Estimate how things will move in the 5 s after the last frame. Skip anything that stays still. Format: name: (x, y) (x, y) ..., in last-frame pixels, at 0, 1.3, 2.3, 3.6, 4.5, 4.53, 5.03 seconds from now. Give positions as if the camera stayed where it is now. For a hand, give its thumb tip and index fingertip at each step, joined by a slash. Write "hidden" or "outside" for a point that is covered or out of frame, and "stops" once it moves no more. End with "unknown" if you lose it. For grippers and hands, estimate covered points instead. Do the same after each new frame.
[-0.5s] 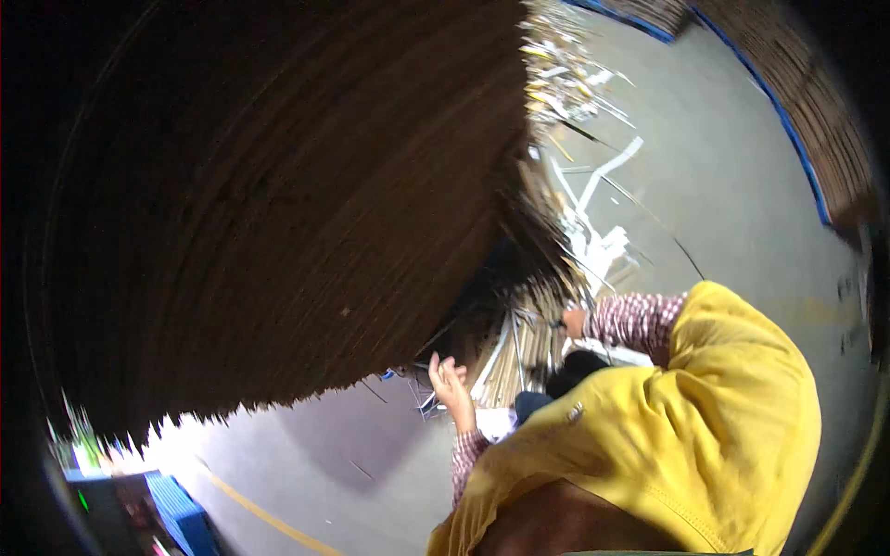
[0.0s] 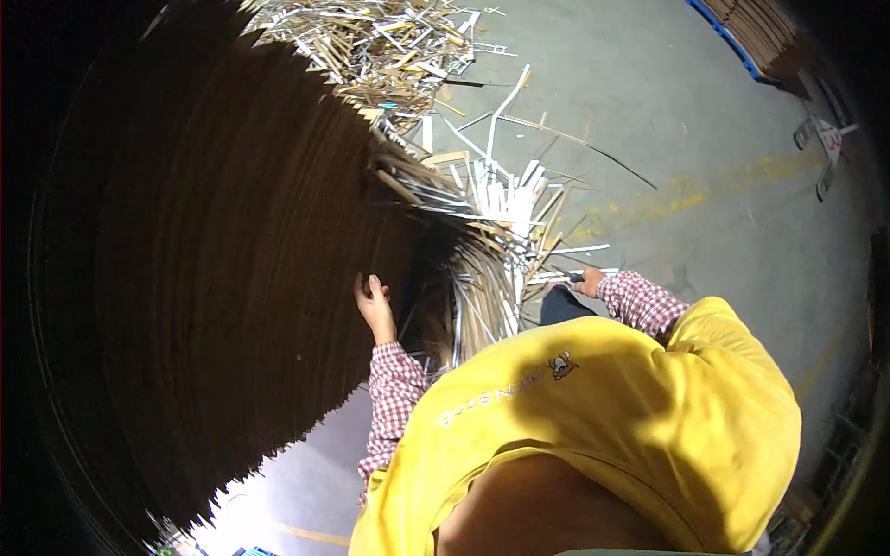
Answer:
small dark-handled cutting tool: (570, 278) (585, 140) (473, 100) (512, 91) (540, 105) stops
bunch of brown and white cardboard strips: (428, 190) (423, 197) (441, 115) (467, 140) stops
long bent white cardboard strips: hidden hidden hidden (416, 222) (441, 155) (448, 154) (471, 202)
left hand: (374, 276)/(362, 275) (395, 184)/(395, 199) (455, 98)/(462, 105) (414, 228)/(409, 233) (423, 172)/(423, 174) (431, 168)/(432, 169) (421, 223)/(423, 232)
right hand: (573, 289)/(586, 284) (586, 144)/(595, 154) (479, 103)/(486, 97) (519, 91)/(517, 92) (547, 93)/(542, 93) stops

